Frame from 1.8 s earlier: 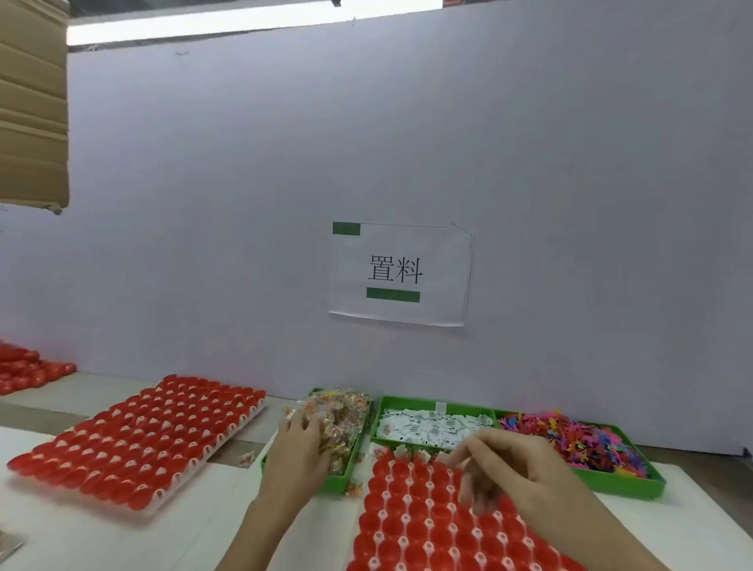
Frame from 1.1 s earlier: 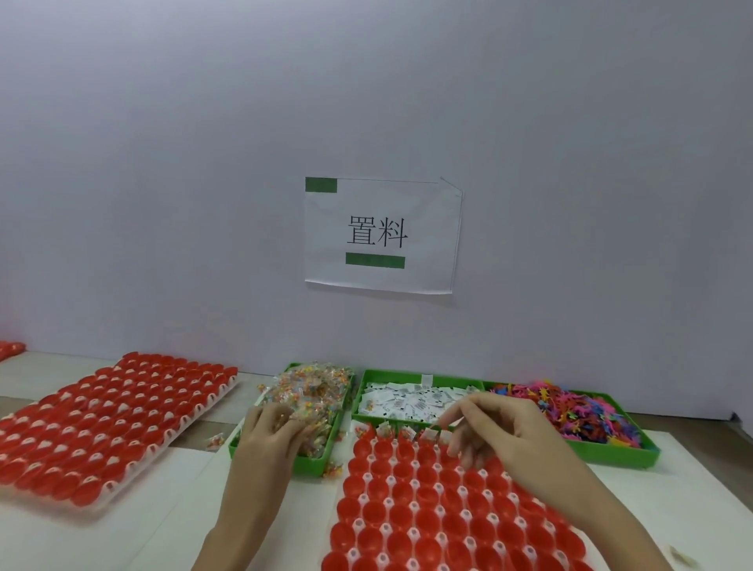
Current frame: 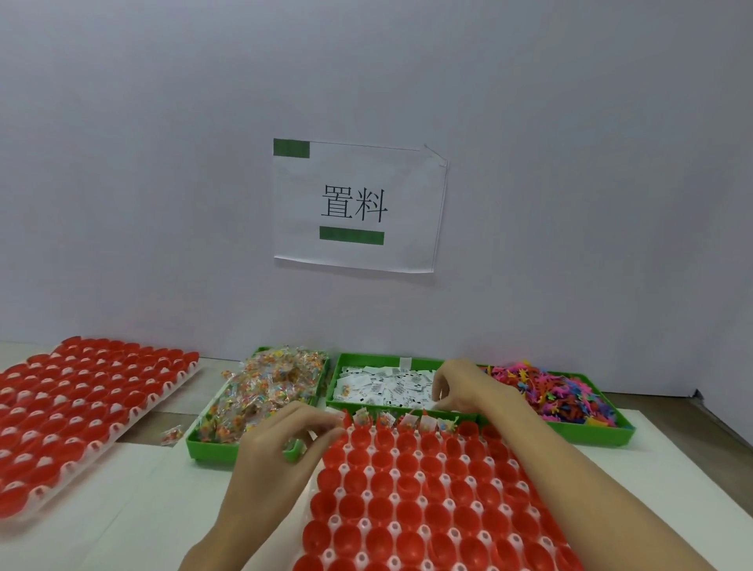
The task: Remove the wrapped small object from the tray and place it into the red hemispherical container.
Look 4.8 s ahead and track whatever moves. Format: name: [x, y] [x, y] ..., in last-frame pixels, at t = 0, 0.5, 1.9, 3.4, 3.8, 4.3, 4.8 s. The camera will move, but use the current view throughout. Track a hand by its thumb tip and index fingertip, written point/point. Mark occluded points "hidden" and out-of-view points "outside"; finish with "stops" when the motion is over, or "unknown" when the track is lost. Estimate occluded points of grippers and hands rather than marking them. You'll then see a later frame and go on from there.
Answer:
small clear-wrapped packet: [341, 424] hidden [426, 479] [404, 479] [406, 485] [406, 480] [428, 496]
small white paper slip: hidden hidden [430, 475] [407, 477] [409, 483] [406, 474] [427, 489]
small colorful plastic accessory: hidden hidden hidden hidden hidden [497, 376] [445, 475]
left hand: [338, 437]/[343, 427] [340, 444]/[346, 431] [415, 484]/[413, 467] [416, 493]/[401, 478] [418, 496]/[405, 484] [416, 494]/[411, 476] [422, 506]/[429, 489]
right hand: [435, 406]/[437, 401] [438, 404]/[438, 400] [431, 479]/[423, 473] [489, 390]/[495, 397] [503, 395]/[501, 394] [499, 383]/[500, 379] [446, 484]/[446, 478]

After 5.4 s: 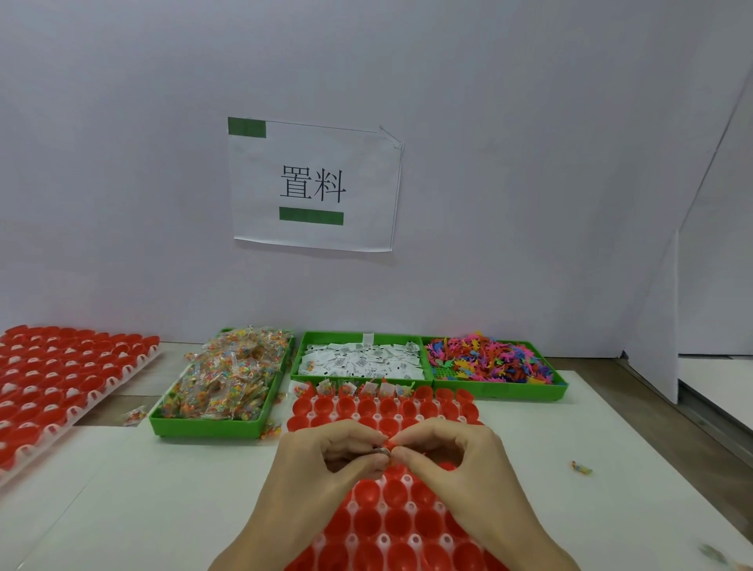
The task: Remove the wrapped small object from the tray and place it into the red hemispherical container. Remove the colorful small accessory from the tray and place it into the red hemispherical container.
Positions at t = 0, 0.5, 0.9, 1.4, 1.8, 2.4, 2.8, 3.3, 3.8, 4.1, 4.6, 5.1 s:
small clear-wrapped packet: [384, 451] [395, 452] [422, 420] [419, 377] [423, 374] [420, 392] stops
small white paper slip: [384, 450] [395, 451] [423, 417] [420, 373] [424, 371] [420, 392] stops
left hand: [384, 462]/[385, 441] [394, 461]/[398, 443] [412, 437]/[424, 409] [444, 434]/[430, 411] [443, 431]/[432, 409] [443, 434]/[426, 414] [444, 435]/[424, 417] [444, 434]/[423, 420] [362, 388]/[371, 379] [227, 440]/[239, 418] [237, 423]/[235, 414] [237, 414]/[234, 415]
right hand: [394, 451]/[389, 443] [394, 464]/[398, 449] [420, 423]/[414, 412] [419, 376]/[419, 370] [423, 373]/[424, 369] [424, 391]/[426, 389] [424, 388]/[426, 388] [429, 382]/[430, 384] [457, 367]/[446, 368] [463, 390]/[445, 393] [449, 400]/[433, 406] [449, 401]/[432, 407]

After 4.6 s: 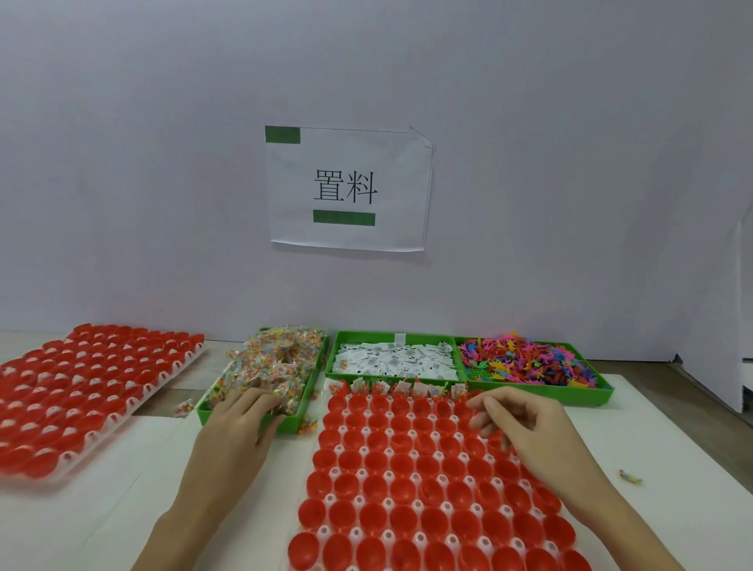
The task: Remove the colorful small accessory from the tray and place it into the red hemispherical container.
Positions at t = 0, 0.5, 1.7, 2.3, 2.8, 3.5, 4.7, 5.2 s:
small clear-wrapped packet: hidden hidden [281, 396] [327, 407] [329, 405] [363, 425] [378, 425] [382, 427]
small white paper slip: hidden hidden hidden hidden [415, 342] [442, 341] [395, 414] [394, 428]
left hand: [277, 418]/[274, 409] [277, 409]/[274, 409] [286, 409]/[288, 394] [319, 414]/[330, 401] [326, 415]/[333, 400] [356, 429]/[358, 417] [373, 435]/[375, 420] [376, 440]/[373, 433]
right hand: [486, 401]/[469, 406] [486, 402]/[469, 407] [447, 355]/[436, 358] [413, 375]/[416, 375] [417, 342]/[417, 342] [443, 334]/[440, 336] [397, 413]/[391, 409] [396, 426]/[384, 426]

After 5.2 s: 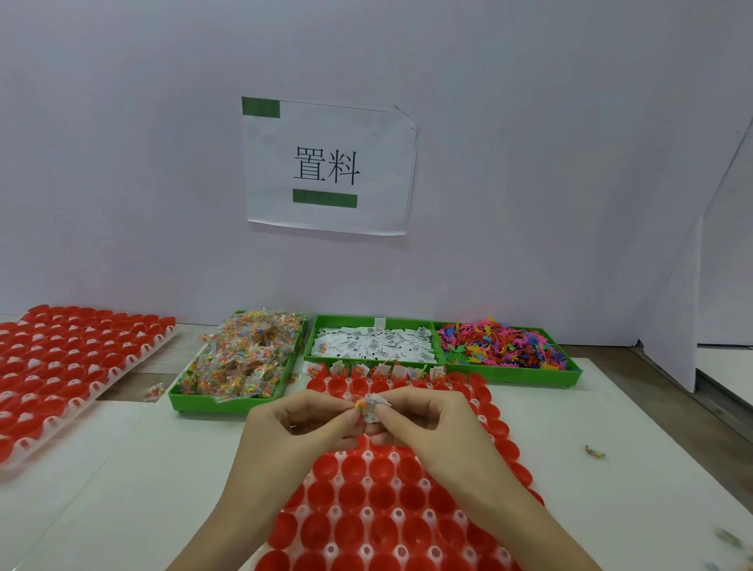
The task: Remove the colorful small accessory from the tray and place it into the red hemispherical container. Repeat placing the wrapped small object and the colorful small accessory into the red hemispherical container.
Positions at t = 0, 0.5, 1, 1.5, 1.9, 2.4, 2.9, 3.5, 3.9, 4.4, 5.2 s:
small clear-wrapped packet: [362, 406] [362, 416] [358, 418] [349, 412] [352, 416] [356, 416] [373, 441] [426, 397] [465, 354] [451, 372] [453, 374]
small white paper slip: [374, 407] [367, 420] [363, 423] [353, 413] [354, 418] [359, 416] [374, 444] [423, 396] [465, 353] hidden hidden
small pink plastic accessory: hidden hidden hidden hidden hidden [436, 338] [377, 436] hidden hidden hidden hidden
left hand: [356, 419]/[353, 412] [364, 430]/[360, 418] [362, 430]/[355, 420] [354, 426]/[341, 416] [353, 428]/[342, 417] [359, 426]/[352, 418] [380, 453]/[374, 438] [427, 409]/[421, 396] [459, 365]/[461, 363] [476, 394]/[455, 405] [471, 395]/[451, 408]
right hand: [377, 405]/[364, 405] [378, 415]/[370, 415] [424, 366]/[420, 345] [451, 338]/[455, 337] [454, 340]/[457, 344] [437, 340]/[432, 334] [383, 438]/[379, 433] [425, 406]/[426, 395] [467, 356]/[470, 352] [454, 373]/[458, 370] [458, 373]/[460, 372]

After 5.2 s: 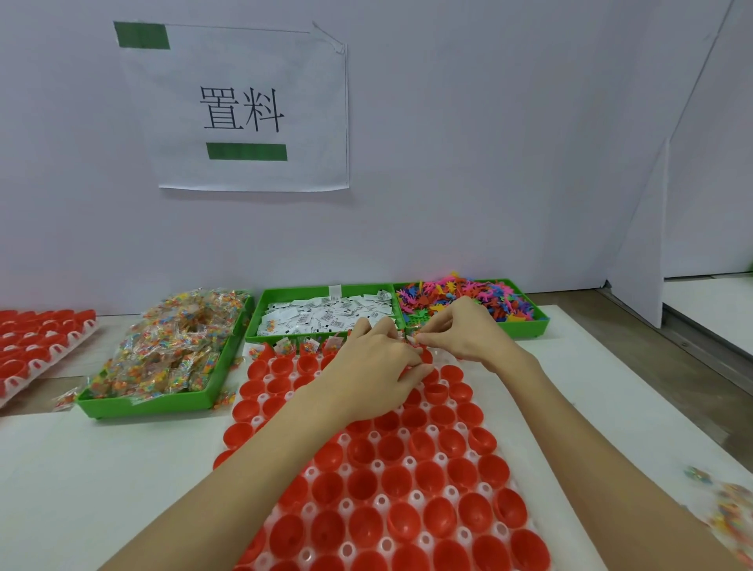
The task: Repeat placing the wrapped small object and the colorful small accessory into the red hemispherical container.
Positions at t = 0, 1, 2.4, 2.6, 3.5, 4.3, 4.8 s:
red hemispherical cup: hidden hidden [453, 336] [443, 348] [432, 344] hidden hidden
left hand: [428, 361]/[411, 376] [394, 338]/[425, 336] [373, 321]/[388, 321] [313, 330]/[328, 326] [167, 390]/[162, 372] [179, 392]/[175, 391] [177, 392]/[176, 383]
right hand: [417, 337]/[420, 335] [417, 336]/[420, 336] [456, 338]/[458, 339] [453, 349]/[450, 328] [420, 312]/[409, 311] [382, 327]/[392, 323] [383, 327]/[397, 316]

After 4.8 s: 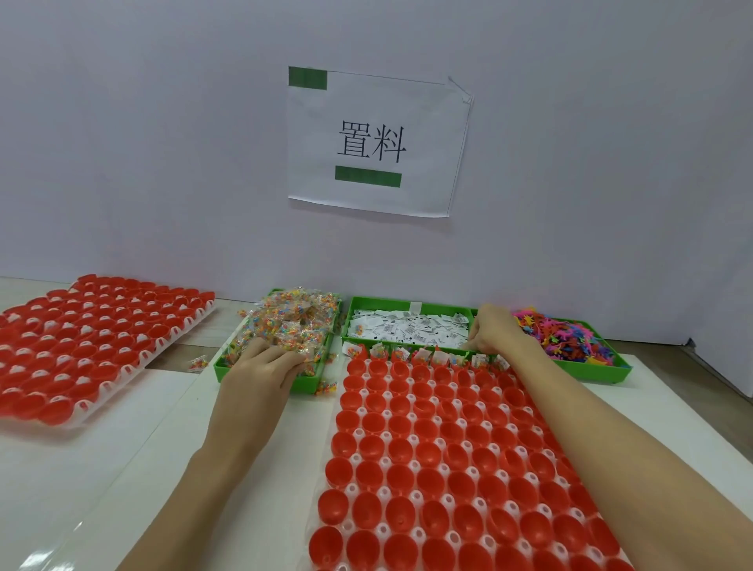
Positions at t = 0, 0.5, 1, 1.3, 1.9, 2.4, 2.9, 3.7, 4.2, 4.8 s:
small clear-wrapped packet: hidden hidden hidden [348, 349] [417, 377] [390, 354] [393, 358] [413, 384] [407, 389] [407, 387]
small white paper slip: hidden hidden hidden [448, 315] [418, 367] [390, 369] [406, 368] [412, 401] [406, 400] [406, 398]
left hand: [295, 373]/[297, 366] [297, 371]/[300, 368] [293, 349]/[290, 351] [331, 351]/[332, 342] [408, 374]/[402, 377] [381, 360]/[382, 348] [383, 364]/[390, 352] [417, 394]/[406, 373] [408, 394]/[405, 381] [407, 394]/[407, 382]
right hand: [463, 348]/[476, 340] [462, 344]/[479, 336] [450, 335]/[458, 337] [453, 312]/[451, 316] [429, 370]/[419, 368] [400, 360]/[391, 365] [415, 362]/[401, 362] [411, 389]/[411, 380] [528, 338]/[527, 346] [528, 354]/[556, 349]

